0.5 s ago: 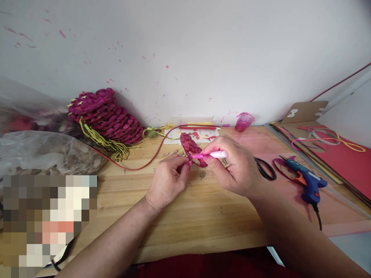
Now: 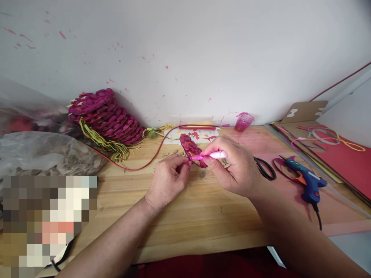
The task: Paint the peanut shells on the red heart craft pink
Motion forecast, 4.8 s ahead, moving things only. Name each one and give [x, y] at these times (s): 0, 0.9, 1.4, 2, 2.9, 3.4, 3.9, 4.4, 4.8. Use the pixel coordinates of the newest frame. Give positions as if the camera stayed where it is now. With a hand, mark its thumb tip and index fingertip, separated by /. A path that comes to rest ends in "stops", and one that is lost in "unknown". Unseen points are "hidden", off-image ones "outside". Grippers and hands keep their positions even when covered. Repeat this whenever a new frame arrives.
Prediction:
red heart craft with peanut shells: [193, 151] [199, 155] [198, 154] [206, 156] [209, 157] [209, 156] [209, 158] [206, 158] [204, 159]
pink and white paint marker: [209, 156] [213, 150] [213, 152] [217, 148] [220, 148] [218, 147] [220, 144] [218, 147] [215, 153]
left hand: [188, 164]/[193, 170] [191, 160]/[192, 168] [191, 161]/[191, 169] [195, 162]/[192, 170] [198, 163]/[196, 169] [195, 163]/[196, 169] stops
right hand: [204, 156]/[205, 159] [212, 149]/[212, 151] [209, 151]/[211, 155] [218, 146]/[217, 146] [220, 146]/[219, 147] [218, 144]/[217, 145] [220, 141]/[219, 143] [216, 146]/[216, 146] [212, 151]/[214, 154]

